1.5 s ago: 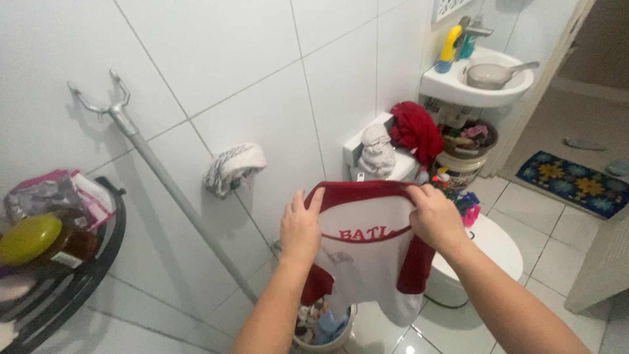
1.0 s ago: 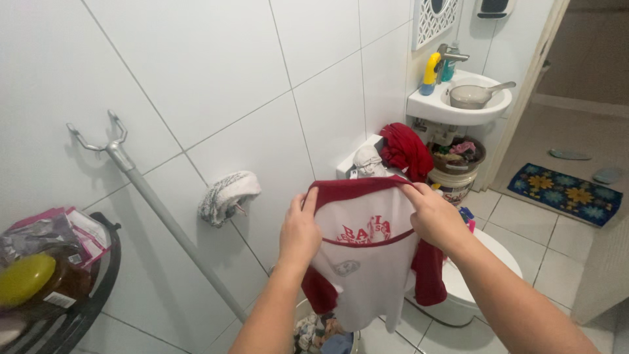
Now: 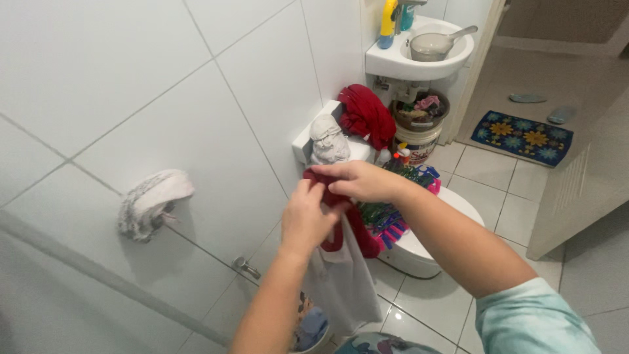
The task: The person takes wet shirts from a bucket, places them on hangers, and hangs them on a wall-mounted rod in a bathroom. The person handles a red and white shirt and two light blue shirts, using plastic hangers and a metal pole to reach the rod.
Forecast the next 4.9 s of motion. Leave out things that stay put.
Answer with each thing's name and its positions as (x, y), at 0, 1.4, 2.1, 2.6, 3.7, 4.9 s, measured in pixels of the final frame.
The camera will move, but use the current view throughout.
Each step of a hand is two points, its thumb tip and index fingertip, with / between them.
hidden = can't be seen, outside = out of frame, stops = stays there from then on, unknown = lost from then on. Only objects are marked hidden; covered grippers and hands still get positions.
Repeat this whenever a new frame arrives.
red and white shirt: (341, 254) (334, 196) (332, 195) (327, 237) (348, 221) (330, 221)
black plastic hanger: hidden hidden (409, 166) (440, 173) (383, 172) (362, 134)
left hand: (341, 205)/(325, 192) (318, 190)/(317, 183) (308, 166)/(305, 158) (306, 162)/(306, 161) (345, 164)/(355, 143) (316, 154)/(304, 150)
right hand: (333, 189)/(308, 169) (400, 182)/(398, 182) (438, 128)/(433, 126) (512, 127)/(504, 127) (367, 126)/(372, 121) (364, 182)/(366, 164)

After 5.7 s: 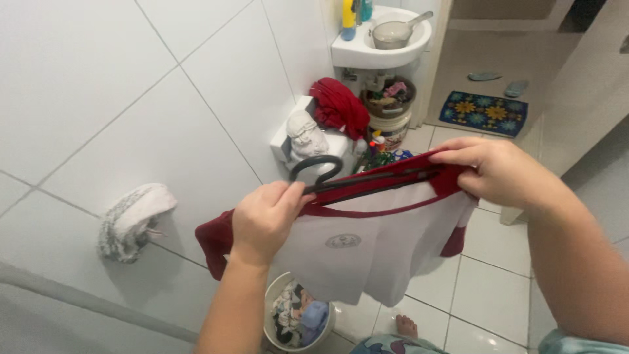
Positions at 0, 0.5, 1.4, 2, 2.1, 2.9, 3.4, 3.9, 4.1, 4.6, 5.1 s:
red and white shirt: (359, 236) (535, 178) outside outside outside (605, 100) (604, 107) (516, 192) (516, 192) hidden hidden
black plastic hanger: (339, 184) (425, 158) outside outside outside (603, 107) outside hidden hidden hidden hidden
left hand: (312, 195)/(300, 185) (404, 166)/(397, 143) (600, 93)/(607, 89) (469, 124)/(471, 118) (434, 137)/(435, 134) (370, 158)/(365, 155) (350, 184)/(346, 181) (291, 302)/(284, 298) (279, 340)/(270, 340) (268, 319)/(262, 320) (273, 315)/(269, 315)
right hand: (461, 177)/(432, 158) (509, 180)/(508, 166) outside outside outside (614, 128)/(623, 124) (608, 139)/outside (408, 218)/(405, 199) (360, 252)/(347, 236) (308, 270)/(299, 258) (287, 329)/(280, 323)

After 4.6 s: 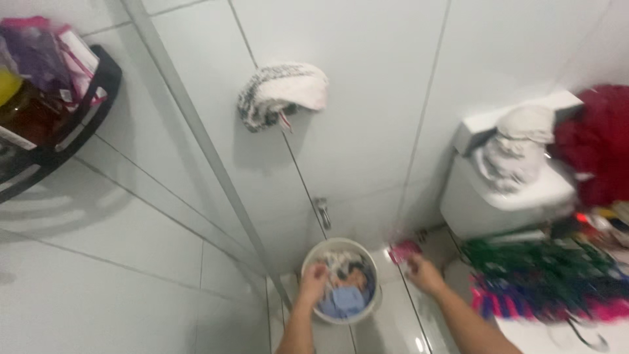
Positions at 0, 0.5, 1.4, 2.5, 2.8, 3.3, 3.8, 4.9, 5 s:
light blue collared shirt: (345, 301) (345, 301) (346, 280) (345, 214) (360, 196) (383, 199) (401, 184) (368, 190) (369, 197)
left hand: (331, 264)/(327, 259) (334, 262)/(331, 258) (329, 270)/(314, 260) (316, 179)/(309, 167) (364, 200)/(300, 133) (341, 159)/(330, 147) (390, 237)/(362, 203) (358, 172)/(379, 173) (365, 174)/(383, 179)
right hand: (398, 269)/(401, 252) (335, 285)/(334, 274) (325, 294)/(328, 289) (367, 242)/(367, 202) (375, 140)/(373, 122) (459, 239)/(468, 208) (473, 165)/(475, 147) (392, 181)/(385, 174) (388, 184)/(380, 180)

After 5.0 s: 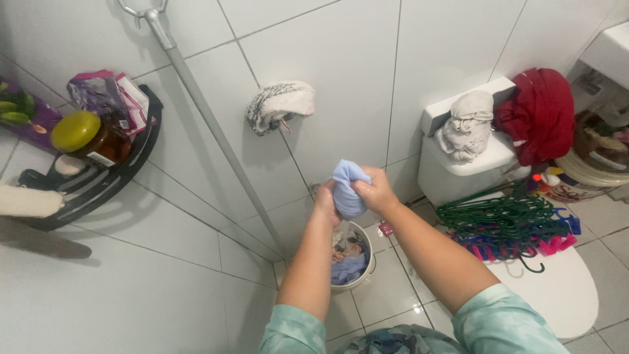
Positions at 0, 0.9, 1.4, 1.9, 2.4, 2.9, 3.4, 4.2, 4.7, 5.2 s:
light blue collared shirt: (349, 189) (362, 195) (382, 170) (403, 173) (420, 178) (435, 203) (386, 223) (415, 206) (395, 246) (403, 199)
left hand: (340, 175)/(353, 177) (319, 143)/(312, 145) (258, 95)/(265, 100) (379, 177)/(360, 170) (397, 243)/(385, 207) (363, 157)/(364, 162) (416, 159)/(402, 146) (392, 235)/(373, 199) (346, 184)/(340, 163) (341, 166)/(349, 152)
right hand: (354, 183)/(348, 181) (448, 152)/(440, 147) (448, 119)/(437, 116) (404, 118)/(404, 112) (440, 110)/(430, 108) (511, 173)/(502, 164) (401, 179)/(397, 162) (424, 136)/(424, 149) (486, 193)/(487, 178) (475, 197)/(481, 199)

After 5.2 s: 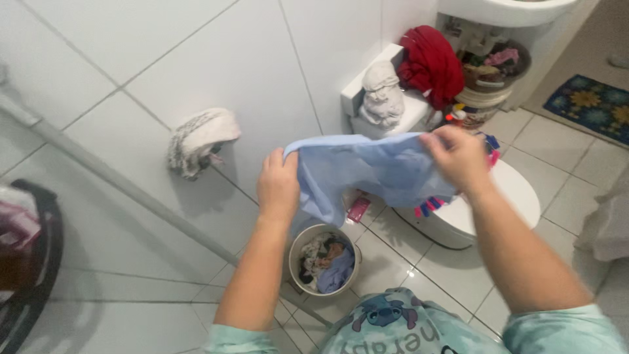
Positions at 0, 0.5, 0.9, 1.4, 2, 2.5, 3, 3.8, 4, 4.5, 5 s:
light blue collared shirt: (366, 172) (352, 228) (357, 194) (353, 171) (344, 174) (352, 182) (377, 195) (348, 210) (352, 207) (329, 226) (332, 208)
green plastic hanger: hidden hidden hidden hidden (450, 144) (461, 181) (397, 173) (338, 188) (318, 184) (311, 173) (318, 167)
left hand: (295, 169)/(297, 153) (333, 198)/(330, 182) (333, 185)/(325, 169) (316, 149)/(304, 140) (318, 140)/(304, 130) (324, 154)/(334, 134) (370, 169)/(380, 150) (323, 180)/(301, 181) (309, 180)/(290, 185) (311, 174)/(296, 185) (299, 169)/(291, 159)
right hand: (423, 142)/(427, 142) (377, 198)/(373, 187) (449, 159)/(454, 145) (443, 141)/(443, 131) (489, 147)/(493, 138) (508, 140)/(505, 147) (382, 130)/(387, 129) (430, 153)/(425, 154) (409, 146)/(407, 139) (368, 168)/(365, 152) (377, 170)/(376, 153)

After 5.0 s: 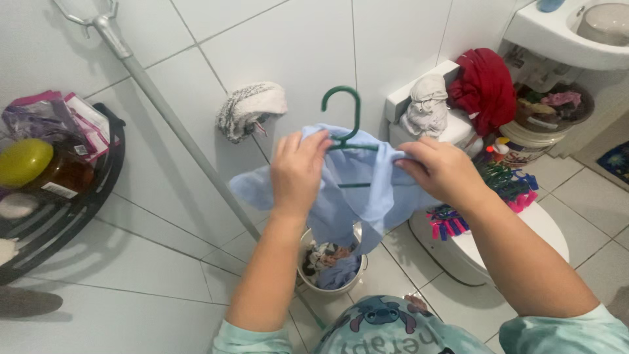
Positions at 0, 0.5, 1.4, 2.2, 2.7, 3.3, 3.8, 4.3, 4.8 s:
light blue collared shirt: (349, 187) (384, 174) (393, 178) (396, 180) (382, 196) (393, 193) (382, 214) (382, 207) (385, 203)
green plastic hanger: (346, 148) (389, 109) (398, 101) (392, 114) (381, 128) (375, 137) (371, 148) hidden hidden
left hand: (329, 142)/(324, 132) (320, 173)/(315, 169) (372, 188)/(363, 174) (346, 182)/(357, 166) (372, 206)/(373, 191) (367, 190)/(370, 189) (377, 206)/(380, 197) (370, 205)/(370, 196) (380, 213)/(369, 197)
right hand: (398, 165)/(401, 149) (442, 134)/(450, 120) (455, 132)/(461, 119) (454, 134)/(459, 123) (446, 141)/(445, 129) (441, 145)/(440, 136) (426, 161)/(425, 122) (390, 194)/(398, 188) (386, 204)/(379, 196)

